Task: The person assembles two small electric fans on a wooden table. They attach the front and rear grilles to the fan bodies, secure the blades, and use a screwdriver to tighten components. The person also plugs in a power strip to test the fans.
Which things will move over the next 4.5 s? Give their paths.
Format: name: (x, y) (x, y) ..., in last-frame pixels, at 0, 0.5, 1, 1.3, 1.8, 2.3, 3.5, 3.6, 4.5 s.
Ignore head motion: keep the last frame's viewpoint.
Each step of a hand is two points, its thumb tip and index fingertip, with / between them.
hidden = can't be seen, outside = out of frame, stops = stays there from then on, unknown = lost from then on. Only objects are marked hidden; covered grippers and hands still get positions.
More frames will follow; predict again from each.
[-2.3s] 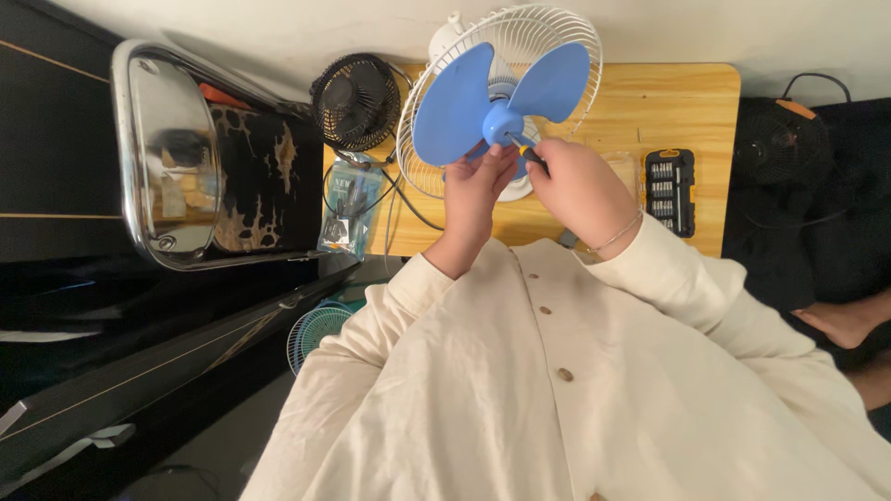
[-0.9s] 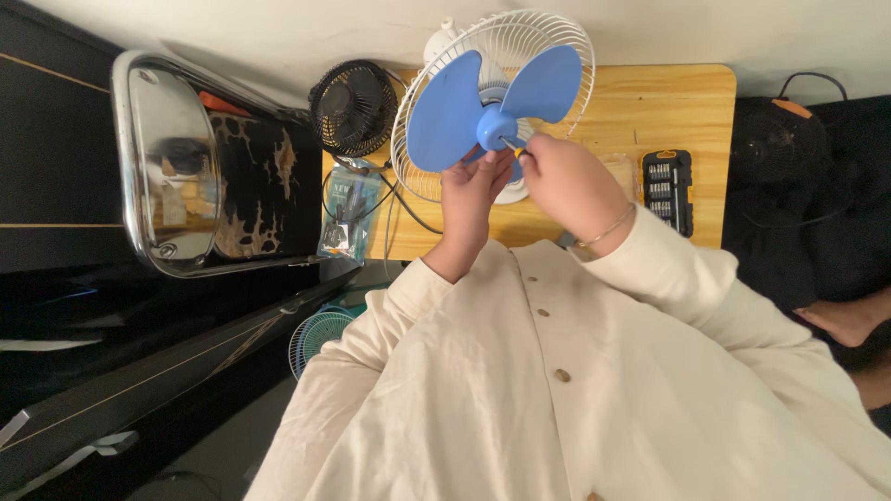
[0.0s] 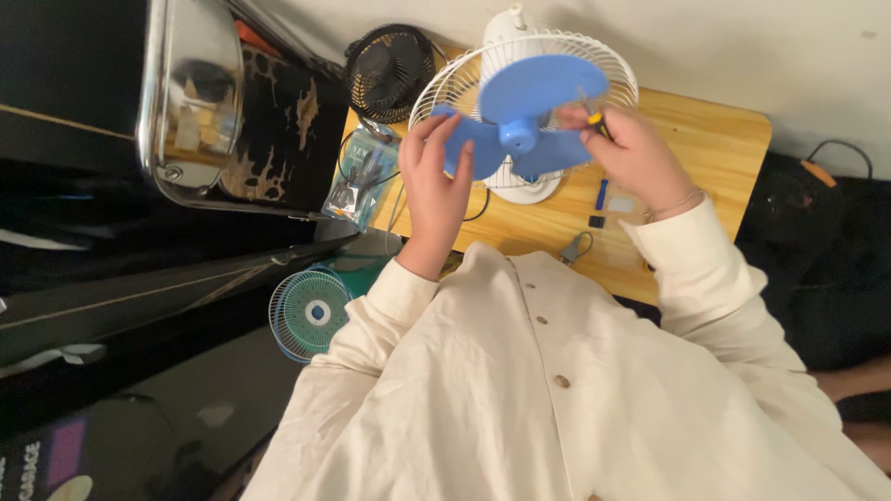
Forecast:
white table fan with blue blades: (522, 118) (531, 104) (536, 98) (543, 100) (541, 96) (542, 101) (541, 104) (536, 103) (515, 87)
black and yellow screwdriver: (597, 122) (597, 102) (613, 112) (615, 116) (611, 117) (605, 122) (632, 119) (649, 125) (640, 127)
left hand: (469, 146)/(456, 119) (477, 151)/(450, 141) (455, 147)/(450, 140) (464, 148)/(461, 134) (466, 126)/(483, 110) (459, 124)/(499, 105) (486, 156)/(499, 158) (481, 160)/(502, 168) (526, 122)/(512, 71)
right hand: (579, 136)/(563, 118) (583, 117)/(560, 110) (601, 122)/(561, 97) (604, 126)/(560, 103) (601, 124)/(559, 100) (591, 128)/(557, 104) (615, 130)/(589, 109) (633, 134)/(605, 109) (643, 127)/(646, 111)

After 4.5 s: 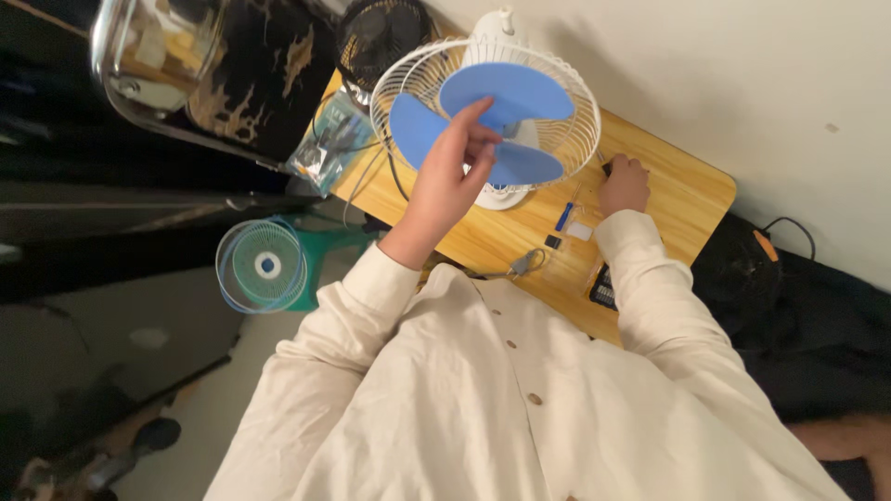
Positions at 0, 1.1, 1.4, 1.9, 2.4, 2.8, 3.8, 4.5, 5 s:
white table fan with blue blades: (487, 117) (465, 123) (475, 111) (475, 111) (535, 76) (546, 84) (536, 117) stops
black and yellow screwdriver: (607, 168) (579, 183) (571, 187) stops
white front fan grille with blue center: (263, 266) (263, 266) (263, 266) (263, 266) (263, 266) (263, 266) (263, 266) (263, 266) (200, 337)
blue plastic fan rim ring: (262, 267) (262, 267) (262, 267) (262, 267) (262, 267) (262, 267) (262, 267) (262, 267) (174, 343)
left hand: (493, 152)/(489, 98) (478, 154)/(489, 133) (493, 186)/(507, 167) (388, 108)/(361, 72) (454, 119)/(442, 65) (509, 180)/(486, 103) (310, 286)/(313, 277) (191, 375)/(211, 378) (212, 374)/(211, 372)
right hand: (607, 174)/(614, 160) (571, 142)/(582, 145) (623, 144)/(630, 135) (613, 119)/(625, 95) (597, 93)/(608, 72) (565, 76)/(594, 51) (324, 277)/(312, 269) (216, 379)/(213, 374) (225, 363)/(226, 359)

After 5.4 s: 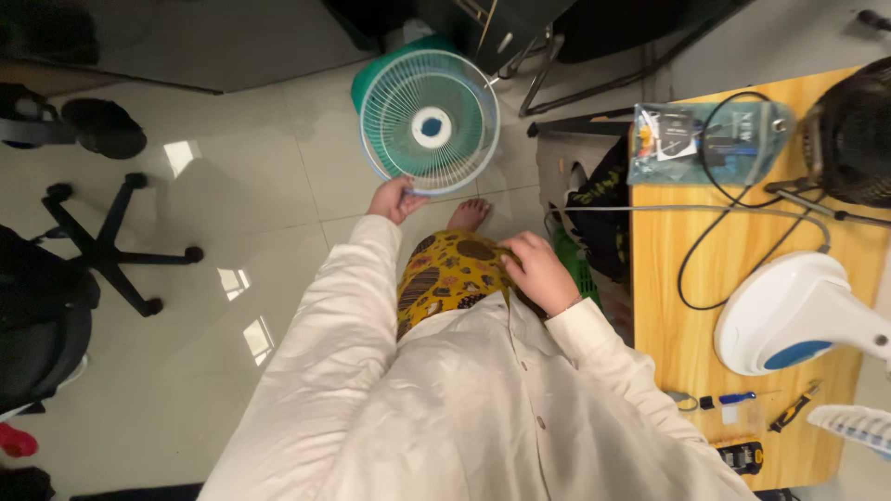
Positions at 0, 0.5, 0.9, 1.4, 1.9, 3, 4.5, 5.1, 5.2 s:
white table fan with blue blades: (835, 341) (835, 341) (835, 341) (835, 341) (835, 341) (835, 341) (835, 341) outside outside
white front fan grille with blue center: (430, 124) (594, 227) (843, 314) outside outside outside outside outside outside
blue plastic fan rim ring: (429, 124) (520, 260) (751, 371) outside (851, 265) outside stops
left hand: (412, 181)/(418, 174) (507, 276)/(521, 246) (733, 391)/(744, 353) outside (835, 182)/(844, 186) outside outside outside outside
right hand: (504, 259)/(502, 246) (567, 342)/(573, 304) (752, 467)/(765, 461) outside outside outside outside outside outside

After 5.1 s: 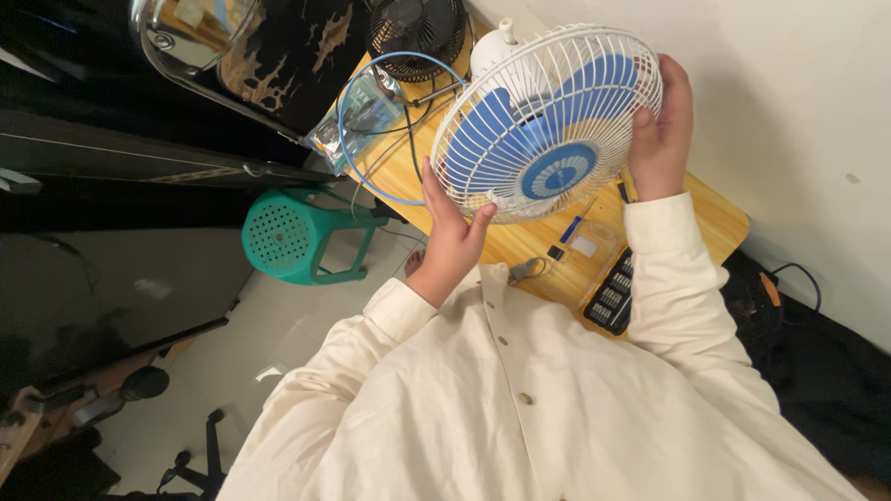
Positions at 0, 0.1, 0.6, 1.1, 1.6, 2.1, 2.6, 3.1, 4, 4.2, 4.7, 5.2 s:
white table fan with blue blades: (535, 114) (532, 113) (521, 113) (495, 137) stops
white front fan grille with blue center: (548, 132) (542, 131) (511, 140) (502, 177) (533, 284) (544, 285) (578, 277) (567, 255) (573, 263) stops
blue plastic fan rim ring: (406, 129) (406, 129) (406, 129) (406, 129) (406, 129) (388, 139) (186, 112) (442, 139) (492, 124) (510, 129) (537, 160) (522, 95)
left hand: (493, 205)/(424, 163) (485, 202)/(419, 157) (460, 185)/(410, 119) (475, 222)/(433, 145) (361, 126)/(319, 94) (315, 120)/(322, 115) (60, 128)/(91, 115) (297, 96)/(319, 81) (363, 135)/(377, 118) (382, 141)/(392, 125) (424, 171)/(423, 142) (404, 162)/(404, 146)
right hand: (639, 114)/(659, 59) (634, 117)/(653, 65) (591, 176)/(643, 94) (617, 239)/(689, 177) (640, 281)/(627, 297) (663, 289)/(639, 282) (684, 257)/(665, 260) (657, 215)/(646, 239) (648, 182)/(651, 180) (630, 161)/(656, 132) (632, 93)/(633, 61) (634, 98)/(644, 67)

